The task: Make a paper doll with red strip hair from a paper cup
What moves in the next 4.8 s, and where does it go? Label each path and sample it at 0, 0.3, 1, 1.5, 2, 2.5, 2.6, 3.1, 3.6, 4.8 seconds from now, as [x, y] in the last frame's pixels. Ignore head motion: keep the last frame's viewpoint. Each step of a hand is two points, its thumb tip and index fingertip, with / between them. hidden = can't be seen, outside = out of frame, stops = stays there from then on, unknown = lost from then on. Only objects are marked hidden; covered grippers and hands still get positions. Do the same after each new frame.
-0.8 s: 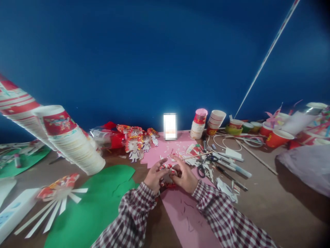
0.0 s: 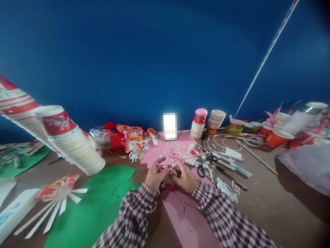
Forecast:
paper cup doll head with red strip hair: [168, 175] [167, 175] [168, 176] [168, 175] [171, 166] [171, 171] [172, 171] [172, 173] [171, 175] [172, 168]
left hand: [171, 168]/[166, 157] [168, 166]/[164, 157] [170, 168]/[165, 157] [170, 169]/[167, 158] [167, 163]/[169, 158] [171, 169]/[169, 161] [172, 168]/[170, 163] [172, 168]/[169, 162] [169, 166]/[168, 163] [169, 165]/[168, 159]
right hand: [171, 175]/[170, 157] [170, 173]/[171, 157] [170, 175]/[171, 156] [171, 175]/[170, 156] [175, 165]/[175, 157] [172, 169]/[173, 159] [172, 168]/[173, 158] [173, 166]/[171, 161] [173, 167]/[171, 163] [175, 165]/[176, 155]

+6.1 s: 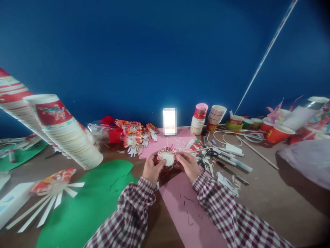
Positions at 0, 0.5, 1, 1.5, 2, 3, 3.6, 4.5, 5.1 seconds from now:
paper cup doll head with red strip hair: [168, 158] [170, 158] [170, 159] [169, 157] [169, 157] [167, 157] [162, 154] [168, 160] [161, 154]
black-handled scissors: [203, 162] [203, 162] [203, 162] [203, 162] [203, 162] [203, 162] [203, 162] [204, 164] [219, 154]
left hand: [166, 159]/[162, 152] [163, 154]/[164, 154] [163, 155]/[160, 153] [169, 160]/[163, 153] [171, 161]/[166, 153] [166, 158]/[162, 152] [161, 157]/[158, 152] [167, 162]/[164, 155] [160, 156]/[156, 154]
right hand: [177, 155]/[176, 155] [174, 160]/[176, 152] [173, 161]/[175, 152] [174, 160]/[175, 152] [175, 159]/[176, 151] [173, 160]/[173, 150] [204, 162]/[201, 155] [215, 160]/[208, 157] [234, 159]/[223, 158]

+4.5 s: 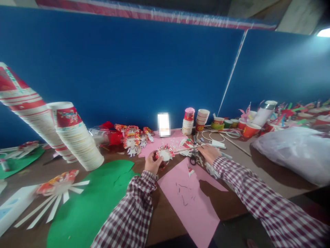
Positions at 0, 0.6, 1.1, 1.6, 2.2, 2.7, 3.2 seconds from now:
paper cup doll head with red strip hair: [164, 154] [158, 149] [130, 144] [130, 162] [154, 179] [159, 183] [160, 200]
black-handled scissors: [194, 156] [205, 147] [213, 145] [208, 166] [209, 174] [200, 173] [213, 165]
left hand: [164, 156]/[161, 151] [158, 151]/[154, 149] [127, 147]/[125, 145] [128, 166]/[126, 163] [153, 182]/[150, 174] [158, 185]/[156, 175] [156, 199]/[156, 189]
right hand: [202, 152]/[197, 151] [217, 149]/[209, 150] [219, 149]/[213, 147] [210, 166]/[205, 166] [207, 174]/[202, 171] [202, 175]/[199, 172] [218, 167]/[210, 161]

